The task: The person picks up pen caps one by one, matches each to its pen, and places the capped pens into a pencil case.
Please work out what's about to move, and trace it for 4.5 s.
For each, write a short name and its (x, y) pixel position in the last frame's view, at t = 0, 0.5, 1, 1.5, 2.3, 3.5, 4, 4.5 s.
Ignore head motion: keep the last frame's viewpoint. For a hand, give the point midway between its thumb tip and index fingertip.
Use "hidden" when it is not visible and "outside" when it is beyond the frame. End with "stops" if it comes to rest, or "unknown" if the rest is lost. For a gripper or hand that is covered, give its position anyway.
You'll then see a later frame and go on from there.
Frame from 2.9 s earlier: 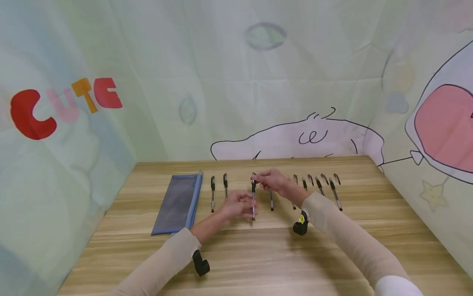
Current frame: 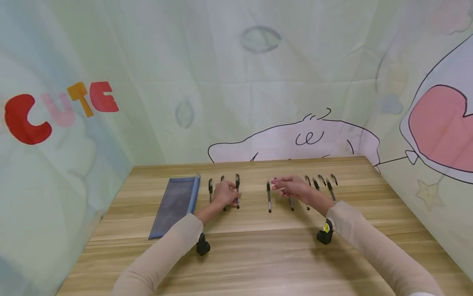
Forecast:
black gel pen: (269, 197) (269, 197) (269, 197) (268, 196) (255, 193) (255, 193) (260, 196) (261, 197)
black pen cap: hidden (276, 181) (276, 181) (276, 181) (277, 182) (268, 170) (265, 168) (263, 169)
left hand: (230, 189) (245, 188) (258, 191) (260, 193) (247, 191) (247, 190) (253, 193) (254, 194)
right hand: (265, 183) (269, 182) (274, 181) (276, 182) (269, 178) (259, 172) (255, 168) (254, 169)

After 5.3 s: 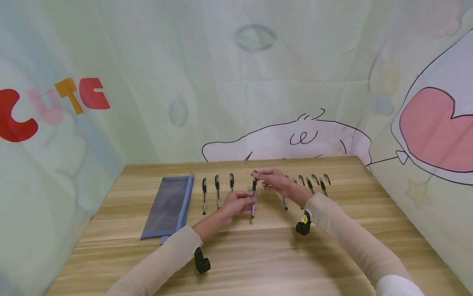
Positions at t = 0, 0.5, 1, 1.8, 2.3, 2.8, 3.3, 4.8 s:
black gel pen: (253, 197) (252, 193) (254, 192) (248, 188) stops
black pen cap: (255, 176) (253, 176) (256, 176) (249, 173) (246, 173) (244, 177) stops
left hand: (247, 197) (245, 192) (247, 191) (240, 188) (240, 187) (241, 189) (241, 190) (269, 189)
right hand: (244, 175) (243, 174) (245, 174) (254, 175) (263, 179) (266, 183) (270, 184) (289, 184)

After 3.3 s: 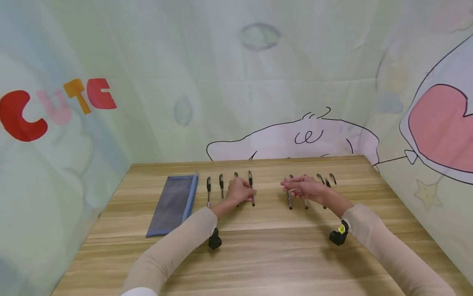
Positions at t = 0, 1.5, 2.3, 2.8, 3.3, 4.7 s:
black gel pen: (289, 195) (289, 195) (289, 193) (285, 194) (270, 193) (255, 194)
left hand: (245, 190) (273, 188) (279, 196) (277, 193) (261, 191) (248, 195)
right hand: (275, 183) (294, 183) (297, 185) (298, 186) (295, 187) (281, 173)

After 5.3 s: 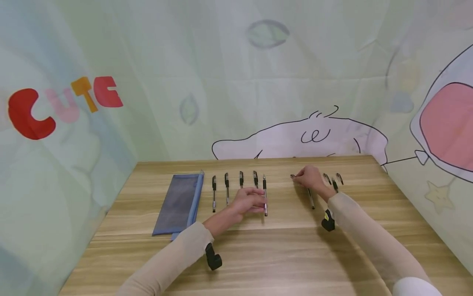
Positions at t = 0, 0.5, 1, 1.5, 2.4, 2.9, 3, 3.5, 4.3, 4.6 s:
black pen cap: (293, 177) (280, 167) (277, 164) (274, 167) (270, 175) (270, 177) (270, 177) (269, 178) (269, 176) (269, 173)
right hand: (285, 178) (271, 167) (265, 164) (263, 168) (260, 175) (259, 175) (259, 176) (258, 177) (266, 177) (276, 179)

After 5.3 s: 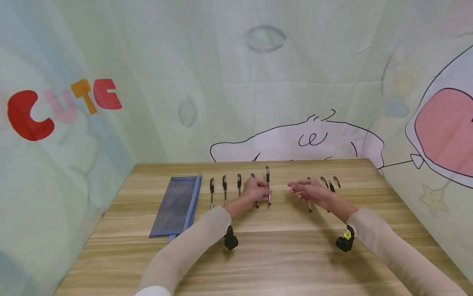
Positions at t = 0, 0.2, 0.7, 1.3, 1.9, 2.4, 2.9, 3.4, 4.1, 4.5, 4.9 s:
black gel pen: (309, 201) (309, 201) (309, 201) (309, 201) (309, 201) (306, 195) (293, 194) (275, 194) (266, 198) (268, 199) (270, 200)
left hand: (261, 188) (262, 188) (264, 192) (275, 188) (298, 196) (297, 202) (287, 196) (269, 195) (260, 200) (262, 200) (264, 202)
right hand: (281, 185) (282, 185) (286, 185) (295, 182) (310, 183) (314, 186) (315, 184) (308, 182) (298, 182) (297, 183) (294, 181)

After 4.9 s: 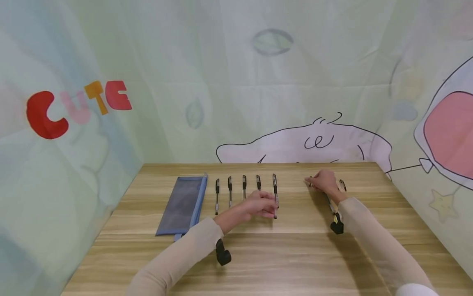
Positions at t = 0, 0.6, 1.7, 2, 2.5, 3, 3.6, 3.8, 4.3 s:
black gel pen: (276, 200) (278, 200) (280, 201) (280, 201) (279, 199) (277, 199) (278, 199) (281, 199) (283, 194)
black pen cap: (308, 182) (300, 177) (285, 173) (283, 176) (281, 181) (278, 180) (280, 183) (282, 181) (284, 178)
left hand: (269, 203) (271, 202) (272, 204) (273, 204) (272, 203) (272, 203) (273, 202) (275, 202) (277, 199)
right hand: (300, 183) (291, 177) (272, 175) (270, 178) (270, 179) (268, 179) (269, 182) (271, 182) (278, 179)

